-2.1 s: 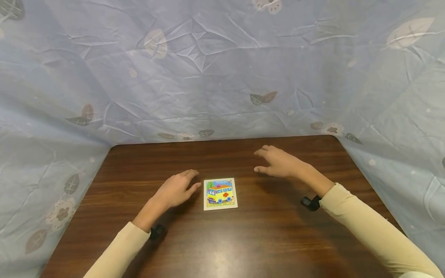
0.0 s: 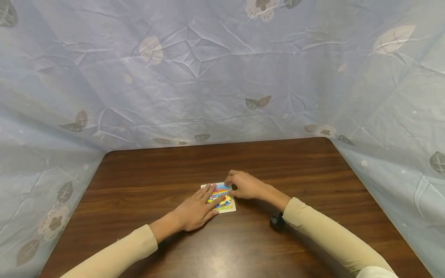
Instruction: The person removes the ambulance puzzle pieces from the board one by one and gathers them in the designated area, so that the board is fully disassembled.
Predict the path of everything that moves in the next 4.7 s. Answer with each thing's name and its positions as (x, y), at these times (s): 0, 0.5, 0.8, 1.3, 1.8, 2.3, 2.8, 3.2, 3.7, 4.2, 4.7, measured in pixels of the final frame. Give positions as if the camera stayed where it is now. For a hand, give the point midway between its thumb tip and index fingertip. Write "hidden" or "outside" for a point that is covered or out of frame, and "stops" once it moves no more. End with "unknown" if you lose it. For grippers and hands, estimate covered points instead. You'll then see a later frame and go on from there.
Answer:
blue corner puzzle piece with orange and yellow stripe: (225, 187) (225, 187) (225, 187) (225, 187) (225, 187) (225, 187) (224, 187) (224, 186) (229, 177) (242, 166) (257, 163)
right hand: (226, 190) (225, 192) (225, 191) (226, 191) (227, 190) (226, 187) (224, 186) (225, 184) (230, 175) (244, 164) (259, 160)

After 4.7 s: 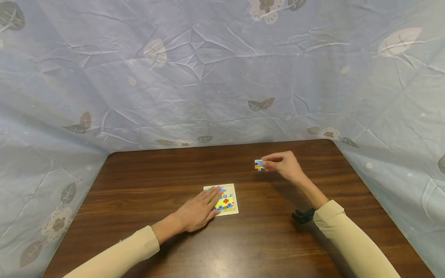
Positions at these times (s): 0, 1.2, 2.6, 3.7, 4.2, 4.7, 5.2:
blue corner puzzle piece with orange and yellow stripe: (259, 164) (291, 173) stops
right hand: (261, 162) (291, 169) (294, 170) (256, 172) (229, 187) (222, 191) (220, 192)

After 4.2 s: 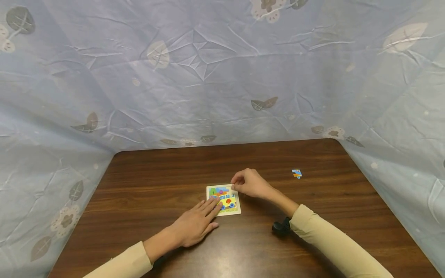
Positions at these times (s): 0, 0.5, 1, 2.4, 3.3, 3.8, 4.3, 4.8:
blue and red edge puzzle piece: (222, 191) (222, 191) (222, 191) (221, 190) (221, 192) (228, 181) (245, 175) (263, 171)
right hand: (231, 186) (225, 190) (223, 191) (223, 191) (225, 192) (232, 180) (249, 172) (267, 167)

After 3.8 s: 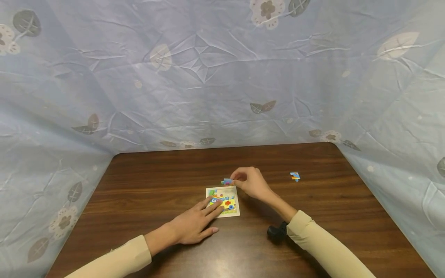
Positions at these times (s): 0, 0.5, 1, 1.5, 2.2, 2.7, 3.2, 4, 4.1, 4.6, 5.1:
blue and red edge puzzle piece: (227, 182) (245, 176) (262, 173) (275, 173) (280, 175) stops
right hand: (231, 182) (248, 174) (265, 169) (277, 170) (283, 172) (281, 173) (281, 174) (281, 173) (281, 171) (271, 164) (238, 179)

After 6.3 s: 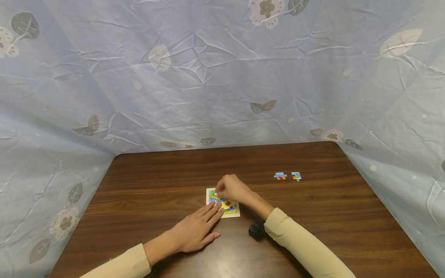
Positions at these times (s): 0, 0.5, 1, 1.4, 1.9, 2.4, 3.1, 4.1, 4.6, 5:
green corner puzzle piece: (213, 194) (213, 194) (213, 194) (213, 194) (213, 191) (222, 180) (243, 170) (261, 173) stops
right hand: (216, 194) (216, 198) (215, 196) (214, 196) (215, 191) (223, 178) (244, 168) (262, 171) stops

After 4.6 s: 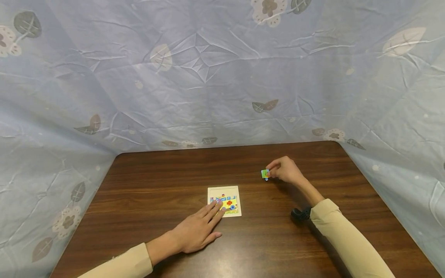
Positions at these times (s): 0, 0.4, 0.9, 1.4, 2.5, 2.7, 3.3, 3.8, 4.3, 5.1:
right hand: (267, 172) (266, 172) (266, 174) (266, 174) (265, 168) (259, 169) (236, 198) (231, 203) stops

